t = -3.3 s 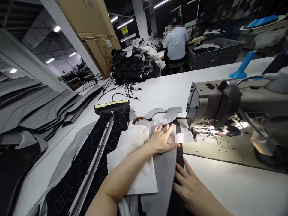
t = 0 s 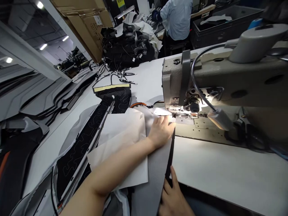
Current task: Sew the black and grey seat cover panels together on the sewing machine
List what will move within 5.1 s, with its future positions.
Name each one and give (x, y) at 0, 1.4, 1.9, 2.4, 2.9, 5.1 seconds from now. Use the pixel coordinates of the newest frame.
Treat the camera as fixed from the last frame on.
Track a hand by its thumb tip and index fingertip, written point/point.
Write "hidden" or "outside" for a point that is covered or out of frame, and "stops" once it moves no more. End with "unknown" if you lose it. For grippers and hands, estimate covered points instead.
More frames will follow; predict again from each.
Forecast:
grey and black seat cover assembly with white flap: (112, 156) (114, 151) (113, 159) (112, 152) (111, 145) (124, 136)
black seat cover panel with grey section: (167, 180) (165, 181) (167, 186) (160, 182) (153, 183) hidden
left hand: (173, 129)/(173, 127) (172, 145)/(171, 125) (168, 153)/(169, 136) (111, 135)/(114, 127) (127, 142)/(121, 147) (169, 148)/(172, 131)
right hand: (153, 193)/(148, 191) (163, 183)/(163, 187) (165, 184)/(166, 183) (152, 197)/(154, 205) (146, 195)/(135, 193) unknown

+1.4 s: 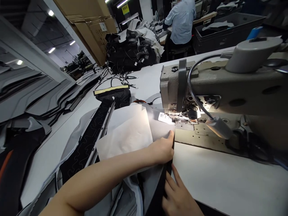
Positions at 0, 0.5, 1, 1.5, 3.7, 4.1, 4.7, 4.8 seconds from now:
grey and black seat cover assembly with white flap: (112, 155) (111, 162) (111, 155) (110, 149) (123, 140) (124, 135) (124, 131) (124, 131)
black seat cover panel with grey section: (163, 189) (164, 195) (157, 190) (150, 190) hidden hidden hidden hidden
left hand: (171, 151)/(171, 130) (166, 160)/(168, 142) (111, 138)/(114, 129) (125, 145)/(119, 151) (168, 155)/(172, 136) (171, 143)/(173, 125) (169, 139)/(172, 125) (170, 143)/(173, 125)
right hand: (160, 191)/(160, 195) (162, 192)/(163, 191) (148, 206)/(150, 215) (142, 203)/(131, 200) unknown

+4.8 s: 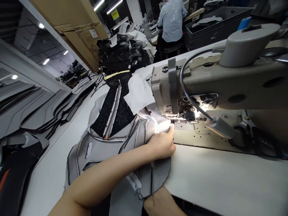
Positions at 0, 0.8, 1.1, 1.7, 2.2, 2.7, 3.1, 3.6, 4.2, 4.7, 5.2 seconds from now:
grey and black seat cover assembly with white flap: (122, 139) (122, 135) (122, 132) (125, 126) (127, 122) (127, 120) (127, 121) (126, 125) (126, 120) stops
black seat cover panel with grey section: hidden (156, 198) (164, 188) (170, 179) (160, 175) (143, 170) (148, 173) (146, 177) (149, 169) stops
left hand: (170, 147)/(172, 127) (162, 161)/(171, 135) (164, 145)/(170, 128) (163, 143)/(171, 126) (167, 134)/(173, 128) (153, 131)/(160, 133) (152, 139)/(165, 131) (169, 148)/(173, 138) (170, 131)/(174, 132) (157, 136)/(167, 129) (169, 137)/(169, 123)
right hand: (136, 196)/(136, 186) (167, 199)/(157, 194) (186, 188)/(167, 183) (191, 159)/(169, 155) (177, 153)/(163, 145) (160, 155)/(151, 142) (170, 194)/(150, 172) (159, 179)/(149, 171) (167, 168)/(156, 157) (167, 191)/(146, 176) (165, 192)/(147, 175)

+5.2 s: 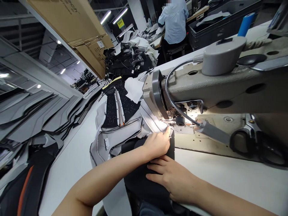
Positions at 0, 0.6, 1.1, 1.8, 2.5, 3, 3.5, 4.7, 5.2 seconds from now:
grey and black seat cover assembly with white flap: (128, 124) (127, 125) (127, 125) (121, 118) (125, 127) stops
black seat cover panel with grey section: (148, 171) (148, 172) (148, 171) (150, 164) (154, 174) (155, 173) (151, 170) stops
left hand: (167, 141)/(168, 127) (165, 141)/(172, 129) (170, 140)/(174, 136) (165, 137)/(170, 129) (169, 139)/(172, 132) (167, 138)/(169, 128) (166, 145)/(169, 129) (168, 147)/(170, 128) (170, 145)/(171, 131)
right hand: (162, 195)/(145, 177) (160, 191)/(145, 177) (158, 183)/(146, 173) (173, 147)/(169, 146) (178, 134)/(173, 129) (180, 137)/(173, 129) (176, 168)/(163, 159) (177, 161)/(168, 161) (180, 137)/(174, 131)

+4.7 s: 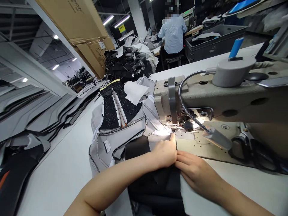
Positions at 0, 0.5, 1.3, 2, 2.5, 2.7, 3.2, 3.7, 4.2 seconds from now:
grey and black seat cover assembly with white flap: (127, 127) (126, 127) (127, 127) (128, 127) (129, 127) (129, 126) (130, 126) (131, 122) (131, 120)
black seat cover panel with grey section: (154, 179) (154, 177) (154, 178) (154, 178) (154, 177) (155, 176) (156, 177) (154, 178) (162, 177)
left hand: (171, 151)/(172, 133) (172, 149)/(173, 135) (172, 150)/(172, 135) (172, 144)/(179, 137) (173, 151)/(173, 133) (171, 151)/(173, 134) (173, 154)/(174, 136) (167, 157)/(173, 135) (163, 148)/(170, 147)
right hand: (182, 166)/(172, 167) (183, 142)/(176, 136) (187, 165)/(178, 159) (174, 171)/(168, 167) (179, 187)/(166, 172) (176, 179)/(165, 171) (180, 196)/(162, 180) (173, 206)/(155, 189) (174, 186)/(165, 172)

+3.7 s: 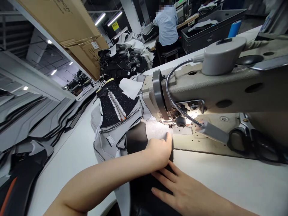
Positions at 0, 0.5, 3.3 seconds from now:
grey and black seat cover assembly with white flap: (126, 121) (126, 120) (109, 127)
black seat cover panel with grey section: (151, 177) (159, 175) (138, 129)
left hand: (164, 154)/(169, 132) (159, 146)/(167, 144) (154, 129)/(166, 140)
right hand: (171, 204)/(152, 188) (172, 183)/(162, 170) (171, 134)/(168, 138)

